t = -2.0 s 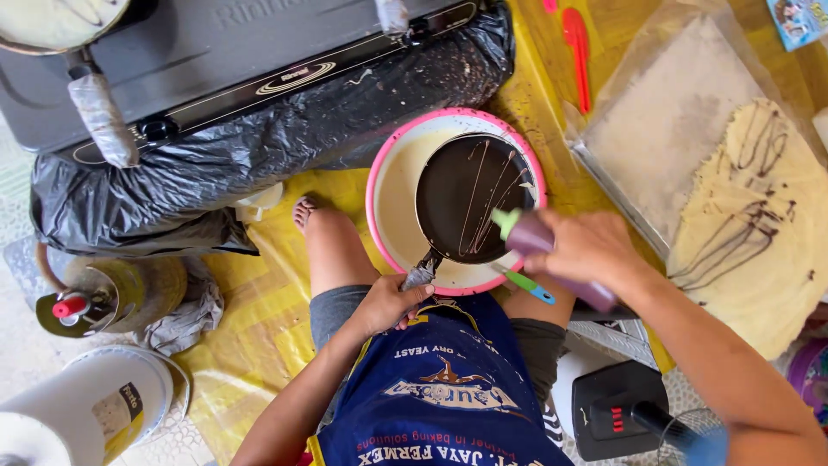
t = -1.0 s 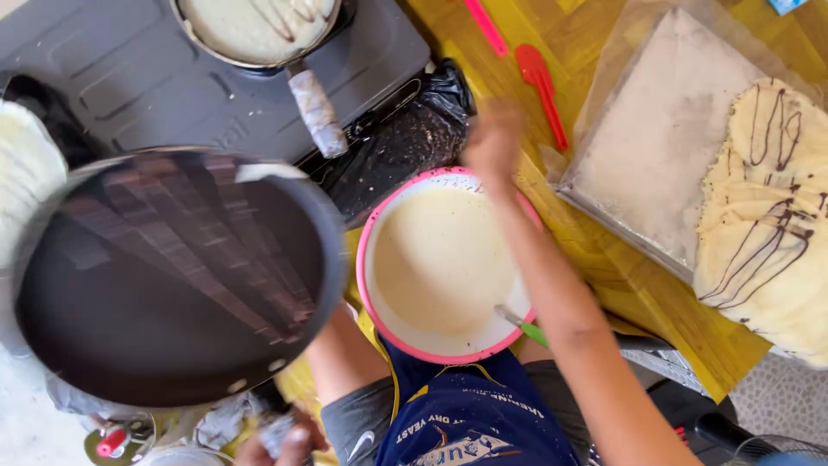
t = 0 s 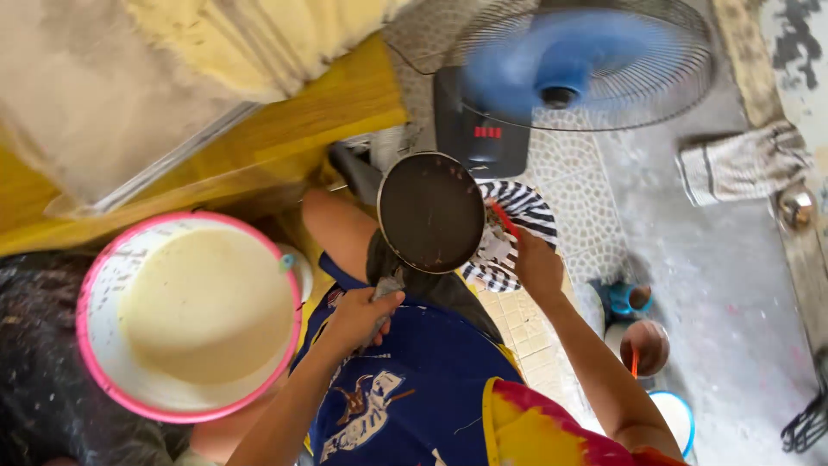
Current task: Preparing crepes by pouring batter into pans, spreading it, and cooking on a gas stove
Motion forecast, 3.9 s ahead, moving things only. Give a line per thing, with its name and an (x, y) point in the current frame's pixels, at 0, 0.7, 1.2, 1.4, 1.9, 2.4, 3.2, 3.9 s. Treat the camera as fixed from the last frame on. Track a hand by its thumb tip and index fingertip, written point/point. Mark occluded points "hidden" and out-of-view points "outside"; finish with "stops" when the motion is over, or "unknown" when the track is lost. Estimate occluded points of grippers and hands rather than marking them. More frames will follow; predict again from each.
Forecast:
small black frying pan with wrapped handle: (431, 214) (93, 277) (146, 409) (141, 400) (147, 381) (120, 379) (55, 382) (126, 345)
red plastic spatula: (505, 220) (284, 166) outside outside stops
ladle with green handle: (287, 263) (287, 263) (287, 263) (270, 279) (213, 256) (159, 330) (57, 390) (121, 297)
left hand: (397, 292)/(388, 314) (224, 397)/(246, 398) (248, 449)/(266, 455) (239, 439)/(261, 449) (230, 440)/(233, 456) (188, 428)/(221, 428) (206, 394)/(229, 385) (202, 415)/(226, 422)
right hand: (516, 241)/(512, 227) (320, 194)/(302, 172) (38, 233)/outside (248, 279)/(231, 264) (232, 235)/(230, 233) (215, 300)/(174, 301) (138, 353)/(81, 379) (196, 281)/(158, 270)

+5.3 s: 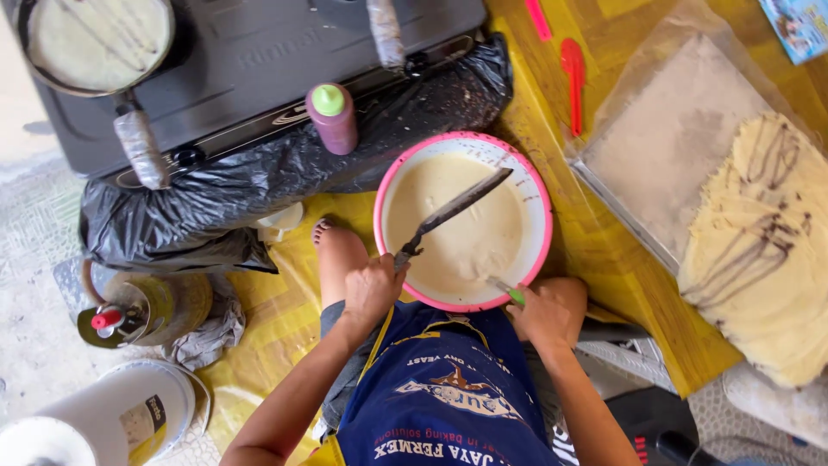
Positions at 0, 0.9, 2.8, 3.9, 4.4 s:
small black frying pan with wrapped handle: (463, 202) (427, 107) hidden (117, 43) (117, 43)
small black frying pan with wrapped handle: (98, 36) outside (742, 64) (378, 200) (523, 245)
purple squeeze bottle with green cap: (333, 118) (333, 118) (333, 118) (499, 222) (585, 305)
ladle with green handle: (507, 290) hidden (538, 301) stops
left hand: (407, 267)/(387, 271) (374, 237)/(381, 243) (460, 254)/(463, 234) (375, 309)/(366, 321) (479, 323)/(467, 328)
right hand: (514, 303)/(521, 286) (82, 75)/(82, 90) (716, 177)/(719, 179) (471, 230)/(492, 176) (564, 311)/(586, 275)

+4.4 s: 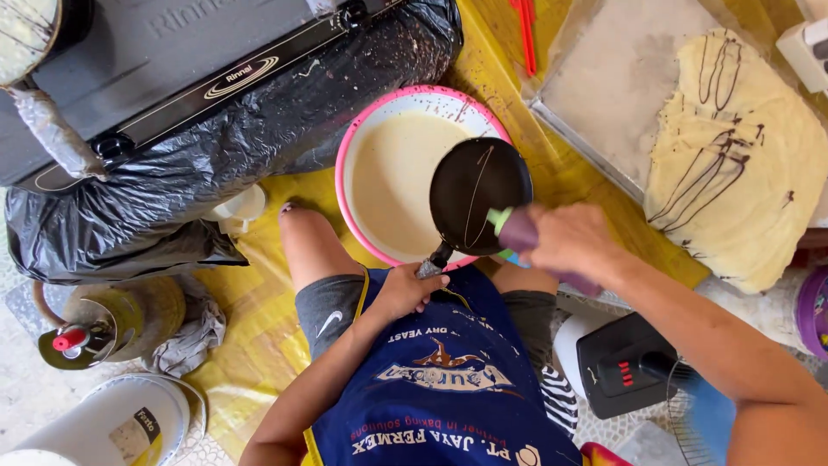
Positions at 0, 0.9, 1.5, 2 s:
small black frying pan with wrapped handle: (480, 195) (63, 168) (385, 174) (411, 163)
purple squeeze bottle with green cap: (543, 246) (294, 74) (276, 81) (276, 81)
ladle with green handle: (514, 259) (494, 250) (481, 244) (533, 205)
left hand: (445, 278)/(434, 286) (224, 291)/(231, 304) (360, 275)/(344, 289) (367, 236)/(340, 238)
right hand: (523, 254)/(542, 216) (283, 108)/(305, 44) (497, 247)/(503, 247) (587, 229)/(581, 211)

